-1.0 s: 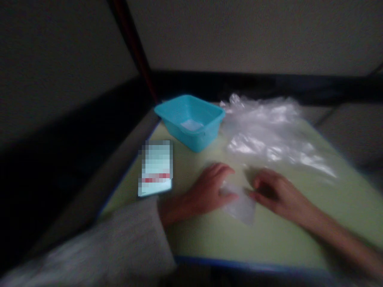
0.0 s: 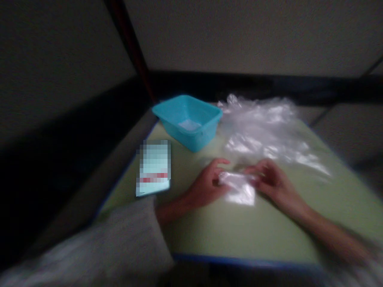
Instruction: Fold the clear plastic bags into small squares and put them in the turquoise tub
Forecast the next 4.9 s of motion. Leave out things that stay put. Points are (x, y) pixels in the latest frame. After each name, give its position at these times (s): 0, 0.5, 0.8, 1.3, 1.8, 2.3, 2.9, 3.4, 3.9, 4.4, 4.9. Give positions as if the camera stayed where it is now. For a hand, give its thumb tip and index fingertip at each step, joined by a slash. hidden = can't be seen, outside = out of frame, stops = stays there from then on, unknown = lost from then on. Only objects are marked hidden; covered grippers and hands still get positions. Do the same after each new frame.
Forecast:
small folded clear plastic bag: (238, 188) (237, 180) (237, 179) (240, 178) (239, 179) (238, 177) (239, 176) (239, 172) (228, 157) (234, 156) (266, 122)
turquoise plastic tub: (188, 122) (188, 122) (188, 122) (188, 122) (188, 122) (188, 122) (188, 122) (188, 122) (188, 122) (193, 121) (225, 131)
left hand: (231, 189)/(230, 166) (228, 172)/(224, 171) (223, 167)/(220, 173) (223, 166)/(224, 165) (220, 164)/(216, 167) (233, 181)/(238, 172) (229, 185)/(232, 162) (229, 183)/(224, 149) (190, 137)/(185, 139) (190, 131)/(185, 138) (195, 146)/(194, 142)
right hand: (250, 180)/(259, 174) (247, 182)/(251, 181) (247, 183)/(252, 180) (249, 183)/(251, 177) (248, 183)/(251, 178) (248, 183)/(250, 175) (247, 185)/(246, 171) (246, 183)/(243, 159) (238, 164)/(233, 153) (244, 164)/(239, 151) (284, 128)/(286, 111)

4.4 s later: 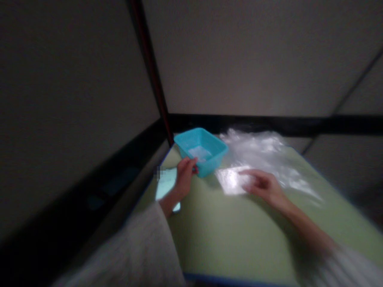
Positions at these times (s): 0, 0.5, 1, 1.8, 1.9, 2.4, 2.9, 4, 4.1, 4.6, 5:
small folded clear plastic bag: (234, 180) (253, 156) (238, 170) (233, 177) (234, 176) (239, 176) (232, 175) (226, 194) (226, 194) (226, 189) (227, 190)
turquoise plastic tub: (201, 151) (226, 160) (238, 185) stops
left hand: (198, 159)/(194, 165) (203, 173)/(202, 169) (209, 186)/(210, 180) (210, 189)/(208, 185) (210, 189)/(207, 185) (209, 188)/(208, 183) (210, 188)/(207, 185) stops
right hand: (243, 187)/(238, 177) (266, 161)/(265, 149) (249, 170)/(239, 151) (243, 183)/(241, 188) (246, 177)/(246, 182) (251, 173)/(238, 171) (247, 180)/(228, 167) (234, 195)/(219, 182) (233, 197)/(217, 184) (239, 185)/(223, 170) (235, 185)/(222, 173)

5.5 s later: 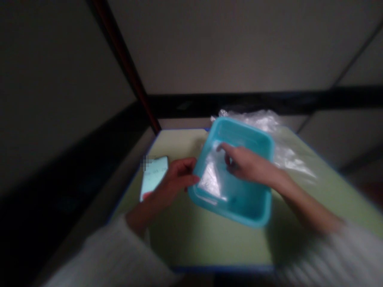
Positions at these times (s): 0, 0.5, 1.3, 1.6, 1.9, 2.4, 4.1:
small folded clear plastic bag: (219, 175) (223, 175) (234, 187) (231, 190) (229, 191) hidden hidden
turquoise plastic tub: (232, 172) (233, 174) (236, 178) stops
left hand: (201, 180)/(197, 176) (201, 181)/(199, 176) (203, 183)/(200, 178) (203, 183)/(201, 178) (203, 183)/(204, 175) (203, 182)/(202, 175) (202, 182)/(204, 173)
right hand: (232, 166)/(217, 152) (239, 171)/(223, 161) (239, 171)/(221, 163) (244, 172)/(227, 159) (238, 177)/(217, 173) unknown

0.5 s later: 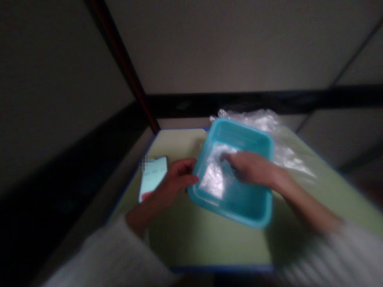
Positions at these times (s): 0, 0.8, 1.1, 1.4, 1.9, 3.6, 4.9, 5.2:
small folded clear plastic bag: (223, 175) (234, 187) (231, 189) (229, 191) hidden hidden (231, 189) (223, 171)
turquoise plastic tub: (232, 173) (235, 177) (236, 179) (236, 179) (236, 179) (235, 178) (236, 180) (224, 158)
left hand: (200, 180)/(198, 175) (202, 182)/(199, 178) (202, 182)/(200, 178) (202, 182)/(203, 175) (202, 182)/(202, 175) (202, 181)/(203, 172) (201, 182)/(203, 175) (194, 167)/(195, 163)
right hand: (238, 171)/(222, 160) (238, 170)/(220, 163) (243, 171)/(226, 159) (237, 177)/(216, 173) unknown

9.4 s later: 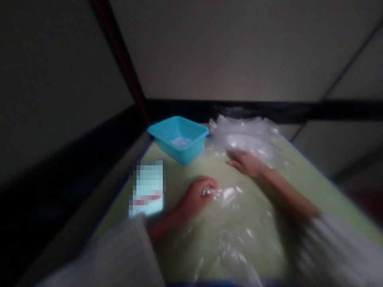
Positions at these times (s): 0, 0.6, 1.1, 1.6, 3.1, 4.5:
clear plastic bag: (227, 229) (227, 229) (232, 215) (231, 207) (232, 185) (230, 209)
left hand: (210, 196)/(218, 193) (213, 192)/(214, 185) (210, 185)/(207, 179) (206, 178)/(205, 182) (213, 218)/(221, 215) (235, 261)/(234, 200)
right hand: (229, 163)/(227, 155) (234, 190)/(234, 187) (239, 176)/(245, 180) (240, 169)/(244, 176) (273, 192)/(265, 187) (222, 220)/(222, 185)

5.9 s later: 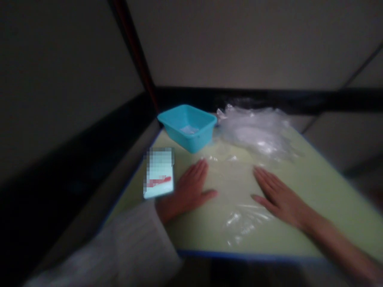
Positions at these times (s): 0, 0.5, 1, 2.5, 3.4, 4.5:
clear plastic bag: (235, 195) (234, 198) (232, 195) (235, 212) (233, 215) (234, 207)
left hand: (216, 194)/(208, 167) (219, 197)/(210, 166) (217, 200)/(208, 166) (215, 175)/(220, 165) (212, 177)/(217, 169) (214, 174)/(220, 164)
right hand: (255, 199)/(255, 170) (211, 188)/(208, 167) (244, 189)/(241, 167) (233, 168)/(229, 155) (230, 171)/(225, 159) (238, 166)/(228, 158)

